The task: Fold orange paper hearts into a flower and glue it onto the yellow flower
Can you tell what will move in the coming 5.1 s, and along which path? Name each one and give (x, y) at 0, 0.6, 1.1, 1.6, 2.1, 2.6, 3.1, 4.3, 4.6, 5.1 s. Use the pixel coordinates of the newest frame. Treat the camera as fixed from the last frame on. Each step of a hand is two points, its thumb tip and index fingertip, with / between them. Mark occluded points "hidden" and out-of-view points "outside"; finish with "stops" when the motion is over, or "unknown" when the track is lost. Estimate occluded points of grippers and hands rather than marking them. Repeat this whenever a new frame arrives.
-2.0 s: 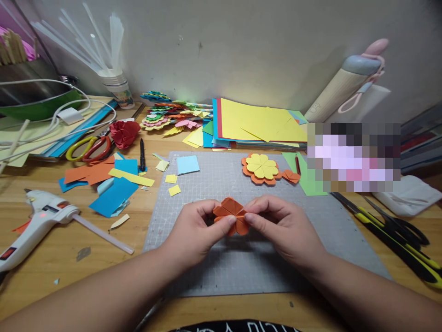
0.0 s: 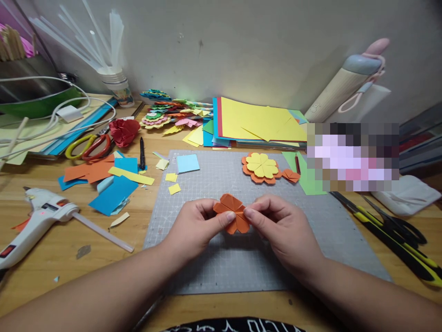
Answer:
orange paper flower: (232, 214) (231, 212) (231, 214) (236, 226) (239, 228) (233, 218) (233, 218) (234, 223) stops
folded orange paper heart: (291, 175) (291, 175) (291, 175) (291, 175) (291, 175) (289, 175) (293, 181) (255, 215) (255, 217) (256, 224)
left hand: (237, 215)/(235, 219) (237, 215)/(233, 218) (237, 216)/(235, 220) (243, 232)/(238, 232) (241, 230)/(237, 239) (237, 223)/(234, 222) (238, 223)/(234, 223) (239, 230)/(232, 230) (240, 230)/(236, 229) (239, 232)/(231, 237)
right hand: (245, 209)/(250, 219) (243, 218)/(241, 216) (244, 216)/(242, 219) (253, 205)/(246, 203) (242, 214)/(249, 226) (286, 166)/(286, 169) (291, 179)/(293, 182) (251, 216)/(256, 223) (254, 217)/(257, 224) (257, 223)/(261, 232)

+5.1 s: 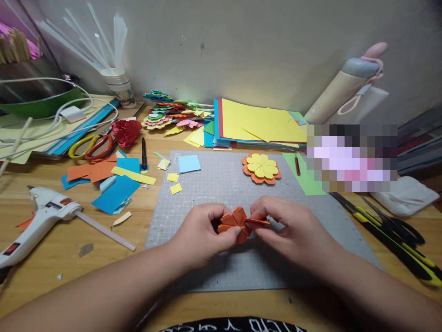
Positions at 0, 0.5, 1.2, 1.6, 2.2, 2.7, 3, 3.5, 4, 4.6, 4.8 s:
orange paper flower: (235, 225) (235, 222) (236, 227) (237, 230) (236, 224) (237, 227) (237, 223) (239, 225) (232, 209) (239, 220) (238, 219)
folded orange paper heart: (257, 222) (251, 219) (249, 220) (249, 224) (248, 216) (250, 219) (248, 215) (249, 217) hidden hidden hidden
left hand: (239, 231)/(232, 236) (238, 227)/(232, 231) (237, 231)/(231, 237) (237, 237)/(232, 241) (238, 229)/(231, 234) (236, 233)/(233, 237) (240, 227)/(234, 231) (241, 227)/(236, 234) (236, 211)/(233, 214) (238, 210)/(232, 212) (240, 213)/(230, 218)
right hand: (258, 222)/(261, 231) (251, 220)/(254, 223) (252, 216)/(261, 226) (253, 223)/(263, 228) (247, 212)/(248, 216) (244, 216)/(248, 224) (251, 206)/(254, 210) (249, 210)/(256, 221) (236, 220)/(233, 213) (239, 228)/(241, 226) (239, 227)/(241, 226)

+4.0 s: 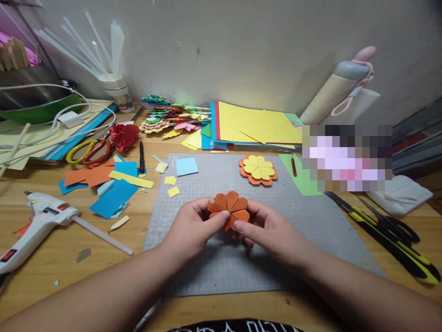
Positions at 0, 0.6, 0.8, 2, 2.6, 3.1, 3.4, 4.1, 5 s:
orange paper flower: (229, 211) (235, 222) (234, 222) (233, 216) (234, 213) (234, 213) (235, 214) (231, 213) (232, 216)
left hand: (232, 213)/(229, 217) (234, 212)/(229, 215) (236, 215)/(226, 220) (235, 221)/(233, 224) (234, 209)/(226, 213) (230, 206)/(221, 218) (233, 209)/(221, 219) (234, 211)/(228, 221) (235, 216)/(235, 221)
right hand: (232, 222)/(229, 215) (235, 230)/(237, 228) (236, 229)/(237, 228) (234, 217)/(240, 230) (233, 212)/(238, 222) (234, 213)/(240, 225) (234, 212)/(242, 224) (242, 206)/(250, 221) (242, 207)/(248, 225)

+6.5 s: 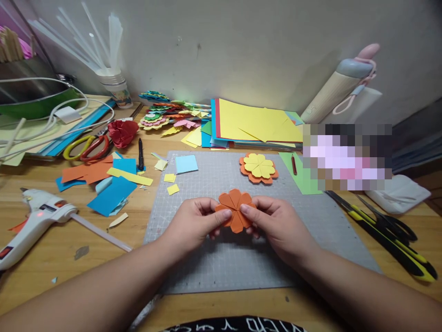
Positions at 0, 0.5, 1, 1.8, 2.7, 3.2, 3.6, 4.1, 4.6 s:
orange paper flower: (235, 210) (235, 209) (234, 213) (246, 244) (237, 223) (234, 214) stops
left hand: (235, 213)/(224, 222) (235, 212)/(223, 219) (236, 216)/(233, 220) (231, 238)/(242, 242) (239, 220)/(229, 226) (232, 212)/(224, 222) stops
right hand: (238, 207)/(248, 224) (238, 211)/(238, 220) (237, 217)/(236, 226) (245, 232)/(247, 259) (236, 223)/(236, 234) (238, 211)/(236, 224) (236, 213)/(232, 223) (234, 213)/(230, 226) (234, 213)/(232, 221)

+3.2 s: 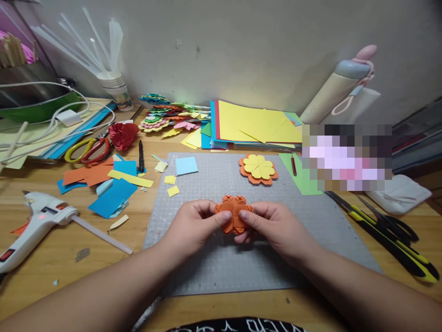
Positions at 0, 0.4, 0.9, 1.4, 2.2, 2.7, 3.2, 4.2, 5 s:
orange paper flower: (233, 215) (233, 215) (233, 216) (233, 215) (235, 218) (233, 226) (236, 219) (234, 217) (233, 220)
left hand: (232, 213)/(224, 224) (233, 213)/(224, 221) (234, 213)/(225, 222) (235, 214)/(226, 224) (237, 216)/(226, 227) (232, 212)/(231, 210) (239, 218)/(233, 217) (235, 216)/(228, 225) (238, 221)/(233, 224)
right hand: (237, 212)/(236, 226) (236, 214)/(232, 224) (234, 215)/(230, 227) (234, 214)/(232, 222) (228, 228)/(234, 229) (227, 232)/(229, 237) (231, 228)/(234, 231) (233, 211)/(239, 225) (237, 214)/(242, 225)

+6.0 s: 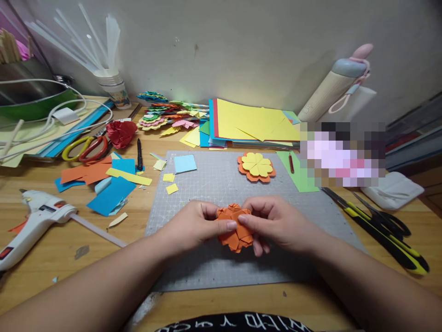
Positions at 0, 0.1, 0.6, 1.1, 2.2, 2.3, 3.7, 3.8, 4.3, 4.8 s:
orange paper flower: (235, 228) (234, 230) (224, 206) (228, 207) (238, 213) (238, 213) (242, 204) (240, 206) (251, 225) (254, 243)
left hand: (240, 224)/(235, 234) (240, 224)/(233, 234) (230, 203)/(228, 210) (232, 208)/(227, 214) (246, 238)/(234, 188) (246, 238)/(235, 190) (237, 210)/(225, 211) (236, 210)/(224, 220) (229, 224)/(232, 212) (224, 243)/(244, 232)
right hand: (234, 218)/(246, 231) (233, 219)/(245, 232) (223, 212)/(223, 221) (229, 205)/(226, 215) (241, 205)/(232, 218) (242, 205)/(231, 217) (245, 201)/(238, 211) (243, 203)/(238, 214) (259, 227)/(242, 216) (276, 246)/(258, 229)

